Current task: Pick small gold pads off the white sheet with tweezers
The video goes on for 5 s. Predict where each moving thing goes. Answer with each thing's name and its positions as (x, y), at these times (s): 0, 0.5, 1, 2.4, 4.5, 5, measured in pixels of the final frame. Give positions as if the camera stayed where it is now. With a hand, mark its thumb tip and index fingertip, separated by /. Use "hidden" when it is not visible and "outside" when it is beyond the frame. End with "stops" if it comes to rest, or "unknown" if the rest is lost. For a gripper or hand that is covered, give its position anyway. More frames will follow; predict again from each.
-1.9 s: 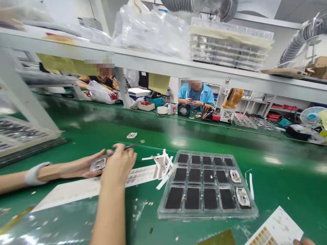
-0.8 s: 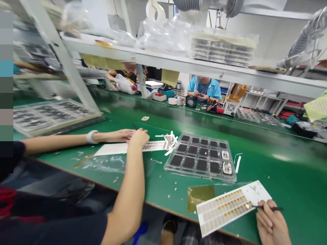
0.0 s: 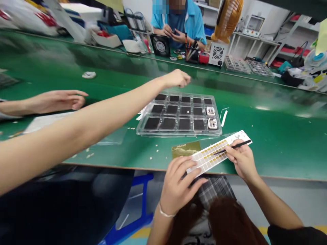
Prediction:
white sheet of gold pads: (217, 154) (212, 152) (213, 151) (213, 152) (213, 163) (196, 168)
black tweezers: (232, 147) (228, 150) (229, 150) (228, 150) (250, 141) (277, 144)
left hand: (200, 178)/(199, 172) (203, 172)/(207, 167) (204, 171)/(207, 166) (204, 171)/(206, 169) (181, 175)/(192, 169) unknown
right hand: (227, 146)/(235, 145) (222, 152)/(231, 149) (222, 153)/(231, 150) (221, 152)/(230, 149) (247, 142)/(251, 139) (276, 143)/(275, 141)

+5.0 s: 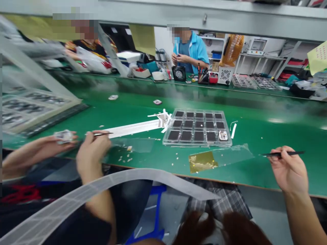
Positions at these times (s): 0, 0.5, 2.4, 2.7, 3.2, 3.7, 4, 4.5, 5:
white sheet of gold pads: (211, 175) (189, 179) (198, 169) (202, 175) (214, 179) stops
black tweezers: (284, 154) (272, 156) (272, 149) (261, 150) (243, 150) (249, 143) (234, 151) stops
right hand: (282, 152)/(282, 151) (277, 153)/(280, 153) (268, 147)/(266, 147) (258, 149)/(257, 148) (237, 148)/(237, 149) (243, 142)/(245, 142) (228, 151)/(231, 152) stops

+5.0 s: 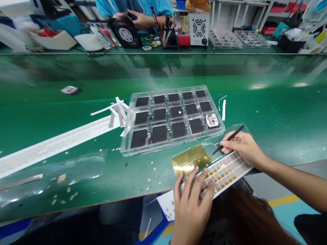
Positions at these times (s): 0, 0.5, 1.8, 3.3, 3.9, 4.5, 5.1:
white sheet of gold pads: (209, 182) (211, 184) (210, 166) (220, 162) (225, 163) stops
black tweezers: (228, 140) (229, 139) (226, 142) (232, 139) (215, 144) (212, 143) (213, 142)
left hand: (207, 190)/(214, 183) (206, 195)/(215, 183) (200, 178)/(201, 171) (196, 163)/(198, 164) (199, 165)/(201, 166) stops
right hand: (221, 143)/(224, 142) (225, 138)/(228, 138) (220, 143)/(226, 142) (228, 137)/(232, 137) (212, 142)/(215, 142) stops

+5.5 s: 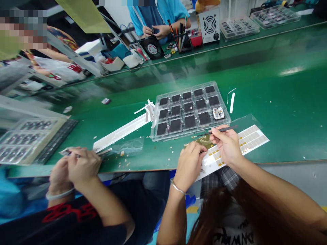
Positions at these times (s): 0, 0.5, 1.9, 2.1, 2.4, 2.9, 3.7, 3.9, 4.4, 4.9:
white sheet of gold pads: (229, 151) (229, 151) (229, 152) (228, 152) (228, 152) (223, 154) stops
black tweezers: (214, 131) (215, 132) (215, 132) (215, 132) (234, 125) (230, 132) (229, 131) (236, 126) (228, 131) (228, 130)
left hand: (205, 152)/(206, 153) (204, 152)/(206, 154) (205, 153)/(206, 156) (205, 156)/(207, 155) (218, 170)/(218, 158) (228, 169)/(221, 156) (220, 167)/(220, 157) (220, 168)/(221, 158) (220, 166)/(219, 157) (218, 165)/(219, 156)
right hand: (211, 129)/(216, 130) (212, 129)/(216, 131) (212, 129)/(216, 131) (213, 128)/(218, 130) (230, 122)/(235, 124) (224, 134)/(230, 133) (222, 134)/(228, 133) (226, 130)/(233, 128) (221, 133)/(228, 133) (221, 133)/(227, 133)

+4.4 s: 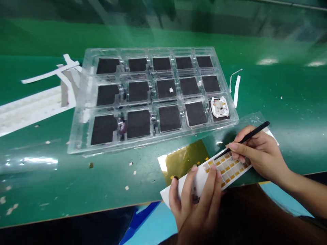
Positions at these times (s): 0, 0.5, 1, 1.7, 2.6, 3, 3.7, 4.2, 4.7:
black tweezers: (240, 142) (241, 141) (241, 140) (241, 140) (256, 149) (231, 144) stops
right hand: (230, 145)/(238, 144) (229, 145)/(236, 143) (229, 144)/(237, 143) (228, 144)/(236, 143) (245, 159)/(255, 150) (220, 150)/(229, 145) (217, 151)/(226, 145) (218, 153)/(226, 149) (218, 154)/(228, 147)

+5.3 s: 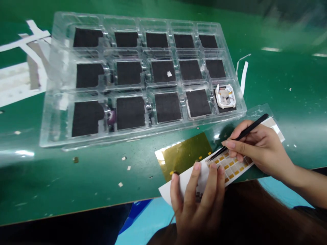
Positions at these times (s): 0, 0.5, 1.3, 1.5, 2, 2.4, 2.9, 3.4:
white sheet of gold pads: (223, 165) (223, 164) (223, 162) (223, 162) (223, 161) (223, 161) (220, 158) (237, 163)
black tweezers: (239, 137) (239, 137) (240, 138) (240, 138) (239, 140) (238, 141) (266, 133) (278, 183)
left hand: (218, 184)/(222, 171) (218, 183)/(222, 170) (236, 110)/(239, 104) (222, 176)/(227, 163) (218, 187)/(222, 171) (219, 188)/(222, 171) (215, 183)/(223, 168) (220, 226)/outside
right hand: (223, 144)/(234, 141) (222, 148)/(233, 142) (222, 148)/(234, 144) (222, 147)/(234, 145) (223, 150)/(233, 146) (223, 153)/(233, 148) (259, 132)/(266, 132) (291, 201)/(264, 167)

